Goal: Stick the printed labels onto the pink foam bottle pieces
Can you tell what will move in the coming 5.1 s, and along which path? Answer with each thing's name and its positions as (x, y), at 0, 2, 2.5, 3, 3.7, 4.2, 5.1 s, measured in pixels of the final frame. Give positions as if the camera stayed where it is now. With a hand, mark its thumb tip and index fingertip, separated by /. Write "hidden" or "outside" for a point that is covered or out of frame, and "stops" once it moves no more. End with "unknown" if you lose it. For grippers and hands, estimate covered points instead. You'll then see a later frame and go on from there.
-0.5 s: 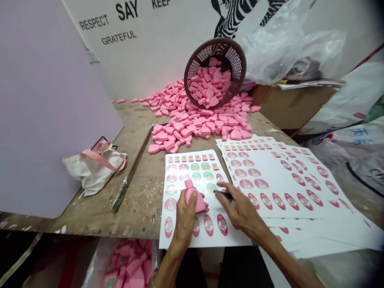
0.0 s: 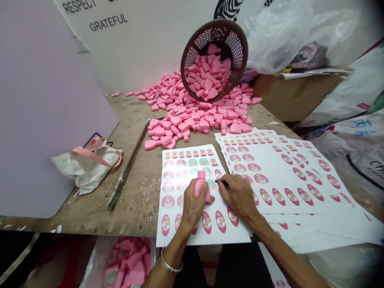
black tweezers: (223, 183) (209, 188) (176, 141) (172, 186) (205, 172) (206, 186) (217, 183)
pink foam bottle: (202, 187) (195, 190) hidden hidden hidden hidden hidden
pink foam bottle: hidden hidden hidden (159, 185) (186, 180) (185, 199) (182, 194)
printed label sheet: (197, 192) (197, 192) (197, 192) (197, 192) (197, 192) (200, 213) (200, 206)
green label sticker: (212, 185) (196, 192) hidden hidden hidden hidden hidden
left hand: (208, 181)/(207, 184) (192, 187)/(188, 182) unknown
right hand: (220, 182)/(221, 184) (194, 196)/(201, 177) (169, 146)/(175, 141) (164, 192)/(168, 179) (203, 171)/(204, 174) (202, 184)/(203, 186) (204, 181)/(206, 182)

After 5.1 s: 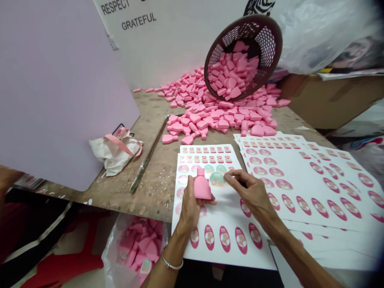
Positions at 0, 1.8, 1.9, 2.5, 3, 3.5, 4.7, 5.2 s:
black tweezers: (239, 179) hidden (196, 135) (241, 177) (239, 179) (249, 178) (236, 185) (228, 150)
pink foam bottle: (188, 140) (188, 140) (188, 138) (215, 188) (217, 182) (216, 180) (214, 184) (180, 219)
green label sticker: hidden (224, 181) (224, 181) (224, 181) (226, 182) (229, 179) (215, 185) (179, 222)
right hand: (225, 176)/(225, 178) (194, 137)/(191, 136) (198, 138)/(194, 136) (238, 176)/(236, 176) (234, 178)/(234, 178) (238, 174)/(243, 178) (225, 183)/(225, 176) (216, 152)/(220, 148)

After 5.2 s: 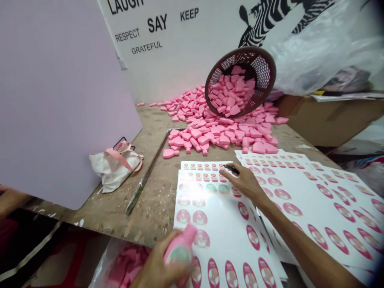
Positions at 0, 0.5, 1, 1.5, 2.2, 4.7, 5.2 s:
black tweezers: (232, 170) (230, 176) (229, 183) (224, 187) (221, 187) (210, 153) (246, 190)
pink foam bottle: hidden hidden (197, 203) (203, 192) (203, 192) hidden hidden
pink foam bottle: hidden hidden hidden hidden hidden (195, 152) (213, 219)

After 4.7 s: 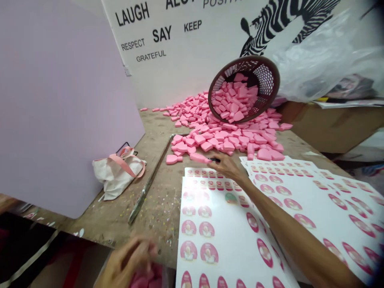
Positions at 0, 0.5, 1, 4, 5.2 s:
black tweezers: (215, 160) (255, 200) (245, 197) hidden (242, 221)
pink foam bottle: (199, 158) (223, 233) (226, 202) outside hidden
left hand: (157, 229)/(162, 232) (236, 228)/(234, 226) (237, 194)/(231, 195) outside (137, 208)/(141, 205)
right hand: (208, 166)/(209, 164) (246, 202)/(241, 201) (242, 196)/(242, 197) unknown

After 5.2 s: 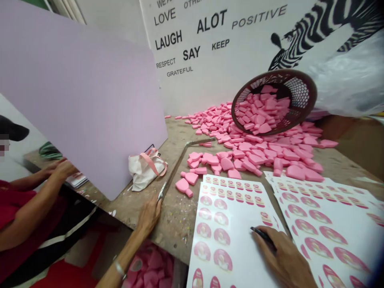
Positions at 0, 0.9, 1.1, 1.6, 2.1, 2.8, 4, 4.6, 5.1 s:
black tweezers: (262, 235) (306, 281) (308, 284) outside outside outside outside (327, 264) (288, 255)
pink foam bottle: hidden (199, 214) (211, 222) (223, 240) (217, 226) (227, 230) (232, 247) (249, 250) (258, 248)
printed label sheet: (235, 236) (245, 260) (247, 262) (250, 265) (246, 255) (239, 240) outside (374, 252) (374, 252)
left hand: (159, 200)/(162, 199) (205, 218)/(202, 218) (214, 226)/(212, 221) (214, 242)/(221, 231) (216, 230)/(218, 219) (222, 232)/(227, 224) (247, 245)/(238, 246) (262, 248)/(255, 246) (271, 244)/(264, 243)
right hand: (255, 235)/(256, 229) (292, 275)/(305, 271) (298, 281)/(307, 274) outside outside outside/(309, 279) outside (317, 257)/(314, 254) (283, 250)/(282, 252)

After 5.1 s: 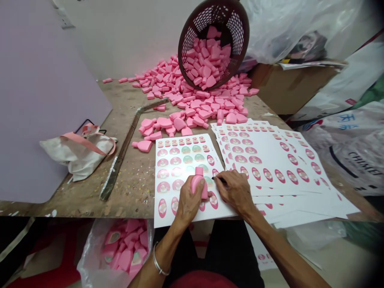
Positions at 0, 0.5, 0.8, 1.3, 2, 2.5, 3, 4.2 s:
black tweezers: (220, 179) (234, 175) (220, 177) (221, 179) (218, 186) (215, 184) (208, 175) (198, 129)
pink foam bottle: (199, 184) (199, 184) (199, 187) (198, 185) (196, 191) (194, 188) (192, 185) (126, 174)
green label sticker: (209, 182) (209, 182) (209, 182) (208, 182) (199, 192) (196, 189) (193, 187) (126, 173)
left hand: (206, 178)/(204, 179) (203, 177)/(203, 178) (204, 179)/(203, 179) (202, 176)/(202, 178) (181, 176)/(203, 177) (181, 175)/(201, 177) (191, 182)/(190, 177) (168, 164)/(172, 165)
right hand: (217, 177)/(217, 179) (221, 173)/(226, 174) (216, 175)/(216, 175) (212, 179)/(217, 179) (208, 185)/(204, 180) (204, 183)/(202, 180) (193, 184)/(203, 163) (187, 137)/(199, 133)

